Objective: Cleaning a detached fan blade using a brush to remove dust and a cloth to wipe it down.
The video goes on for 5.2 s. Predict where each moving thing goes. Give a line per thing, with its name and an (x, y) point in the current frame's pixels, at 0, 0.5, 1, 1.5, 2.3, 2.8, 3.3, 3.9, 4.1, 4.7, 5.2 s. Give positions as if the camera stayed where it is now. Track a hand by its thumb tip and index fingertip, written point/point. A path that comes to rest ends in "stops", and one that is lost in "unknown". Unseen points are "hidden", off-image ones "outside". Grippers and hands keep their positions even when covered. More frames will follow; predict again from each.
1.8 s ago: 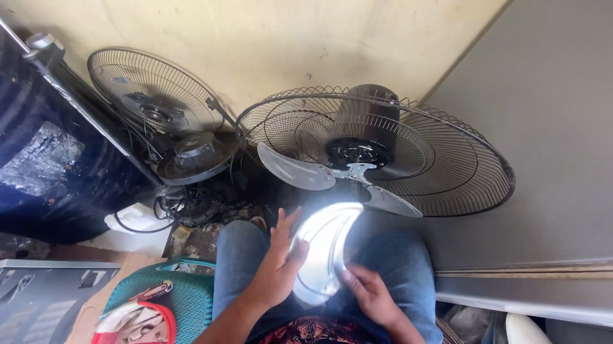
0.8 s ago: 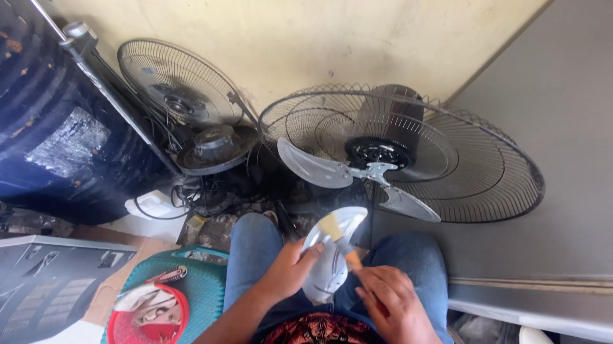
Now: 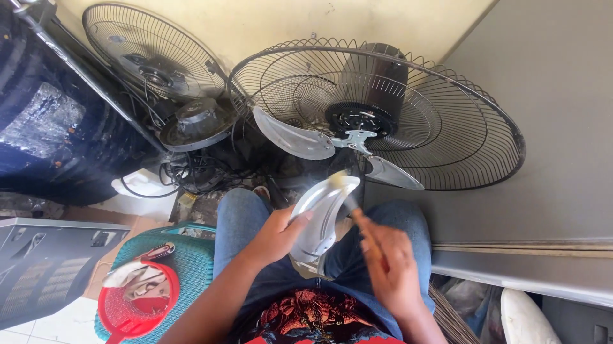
detached silver fan blade: (319, 220) (317, 220) (323, 209) (318, 203) (312, 207) (304, 204) (307, 207) (310, 209) (308, 206) (329, 209) (322, 215)
paintbrush with orange handle: (356, 214) (366, 217) (384, 211) (384, 214) (351, 220) (341, 217) (330, 217) (375, 209) (404, 223) (371, 234) (310, 267)
left hand: (311, 214)/(319, 217) (306, 213)/(319, 212) (312, 212)/(316, 224) (300, 204)/(291, 226) (297, 208)/(286, 228) (289, 204)/(284, 225) (292, 208)/(294, 224) (295, 208)/(287, 227) (288, 199)/(305, 200) (310, 234)/(298, 188) (331, 221)/(332, 193)
right hand: (366, 245)/(364, 218) (386, 248)/(380, 226) (411, 239)/(399, 220) (403, 247)/(396, 225) (373, 247)/(363, 229) (362, 244)/(356, 224) (346, 245)/(341, 225) (386, 246)/(383, 231) (360, 246)/(357, 232) (345, 247)/(353, 248) (299, 285)/(317, 277)

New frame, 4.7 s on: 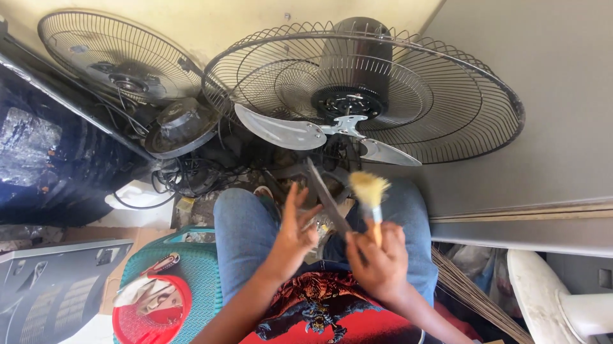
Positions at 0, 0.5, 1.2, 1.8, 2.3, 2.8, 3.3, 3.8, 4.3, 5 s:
detached silver fan blade: (328, 201) (322, 207) (289, 207) (292, 212) (301, 217) (309, 224) (312, 226) (311, 228) (311, 227) (303, 231)
paintbrush with orange handle: (374, 220) (317, 262) (351, 235) (352, 237) (350, 228) (351, 219) (359, 205) (344, 224) (357, 207) (333, 226)
left hand: (311, 232)/(293, 183) (331, 212)/(329, 182) (262, 184)/(318, 177) (272, 195)/(321, 177) (292, 209)/(327, 184) (306, 220)/(336, 197) (313, 219)/(334, 204) (310, 217)/(335, 232) (311, 217)/(336, 203) (302, 216)/(332, 206)
right hand: (349, 236)/(357, 237) (307, 282)/(324, 272) (368, 250)/(365, 235) (367, 252)/(366, 238) (362, 245)/(364, 229) (364, 237)/(367, 228) (373, 223)/(376, 210) (355, 239)/(358, 224) (368, 226)/(374, 219) (345, 245)/(346, 229)

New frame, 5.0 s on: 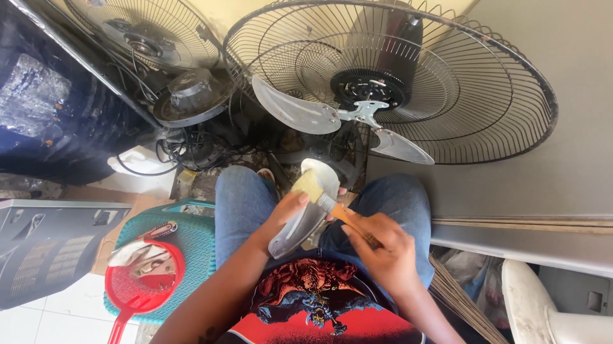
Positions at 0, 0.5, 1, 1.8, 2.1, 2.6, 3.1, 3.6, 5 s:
detached silver fan blade: (306, 212) (300, 204) (296, 205) (297, 204) (299, 202) (294, 201) (291, 200) (298, 205) (297, 207)
paintbrush with orange handle: (337, 210) (339, 202) (345, 200) (346, 195) (347, 195) (347, 197) (337, 202) (335, 205) (316, 222)
left hand: (307, 197)/(337, 191) (299, 190)/(332, 179) (297, 188)/(324, 191) (296, 191)/(327, 184) (298, 193)/(330, 180) (288, 181)/(327, 178) (285, 183)/(321, 165) (290, 195)/(330, 180) (290, 195)/(328, 182)
right hand: (347, 231)/(350, 215) (347, 223)/(352, 210) (352, 218)/(358, 208) (352, 215)/(357, 204) (351, 220)/(356, 203) (349, 216)/(355, 209) (346, 222)/(348, 227) (347, 229)/(343, 228) (326, 244)/(326, 224)

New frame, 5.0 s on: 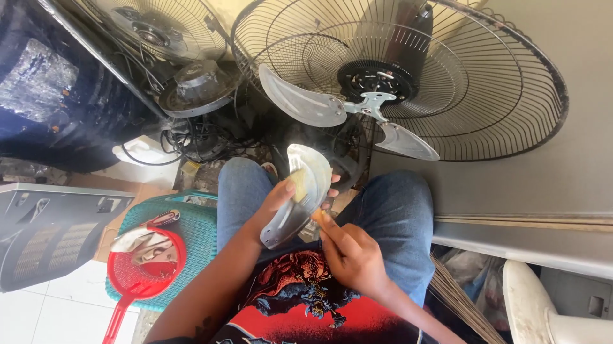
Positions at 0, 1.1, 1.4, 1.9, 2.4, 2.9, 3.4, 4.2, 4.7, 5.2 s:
detached silver fan blade: (300, 198) (284, 193) (285, 193) (285, 191) (284, 192) (289, 192) (291, 190) (297, 189) stops
paintbrush with orange handle: (318, 214) (328, 200) (336, 192) (338, 196) (335, 198) (336, 199) (339, 188) (319, 206) (321, 202) (319, 198)
left hand: (293, 185)/(331, 175) (272, 178)/(315, 164) (274, 178)/(318, 169) (262, 178)/(302, 168) (273, 173)/(318, 161) (284, 182)/(320, 166) (283, 172)/(321, 178) (281, 171)/(327, 173) (280, 172)/(324, 172) (287, 170)/(325, 169)
right hand: (327, 236)/(328, 217) (335, 219)/(338, 214) (343, 214)/(349, 199) (352, 208)/(340, 209) (349, 209)/(336, 214) (348, 211)/(336, 217) (351, 199)/(341, 207) (331, 218)/(326, 215) (329, 214)/(326, 209) (330, 209)/(325, 204)

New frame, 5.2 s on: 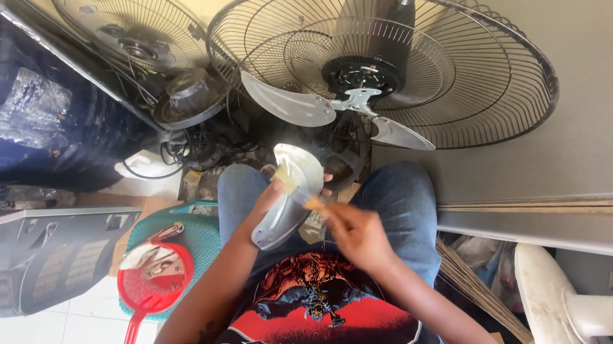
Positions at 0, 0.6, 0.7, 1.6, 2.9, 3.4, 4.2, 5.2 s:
detached silver fan blade: (291, 197) (284, 196) (279, 197) (279, 198) (273, 194) (264, 192) (255, 172) (40, 320)
paintbrush with orange handle: (312, 203) (315, 196) (319, 192) (311, 193) (285, 179) (332, 147) (296, 173) (160, 269)
left hand: (276, 178)/(314, 174) (269, 176)/(304, 172) (265, 173)/(302, 170) (263, 181)/(307, 165) (269, 176)/(305, 175) (255, 176)/(299, 164) (247, 145)/(282, 143) outside/(35, 268)
right hand: (324, 213)/(319, 209) (330, 210)/(326, 206) (332, 207)/(330, 204) (334, 207)/(334, 195) (329, 191)/(325, 169) (364, 165)/(366, 150) (356, 197)/(331, 190) (200, 260)/(200, 250)

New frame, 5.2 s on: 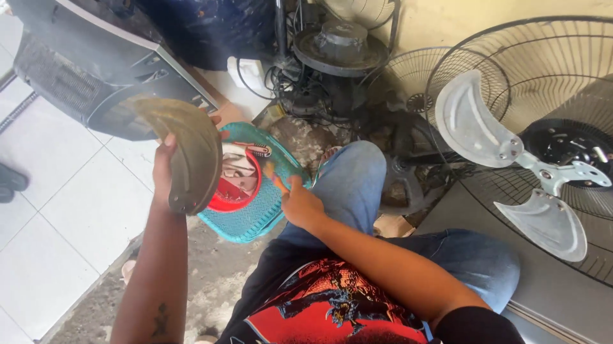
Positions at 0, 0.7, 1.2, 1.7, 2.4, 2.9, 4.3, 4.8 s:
detached silver fan blade: (187, 153) (165, 186) (173, 186) (198, 180) (196, 175) (193, 173) (161, 178) (404, 216)
paintbrush with orange handle: (278, 182) (268, 196) stops
beige cloth: (239, 167) (239, 167) (239, 167) (239, 158) (243, 158) (217, 145) (482, 149) outside
left hand: (175, 124)/(201, 107) (149, 167)/(163, 152) (170, 172)/(188, 157) (195, 158)/(217, 150) (194, 160)/(208, 162) (192, 156)/(211, 162) (156, 165)/(181, 133) (399, 194)/(451, 219)
right hand: (288, 193)/(290, 184) (274, 195)/(280, 197) (286, 162)/(287, 161) (251, 148)/(246, 139) (261, 151)/(253, 141) (243, 131)/(230, 119) outside outside

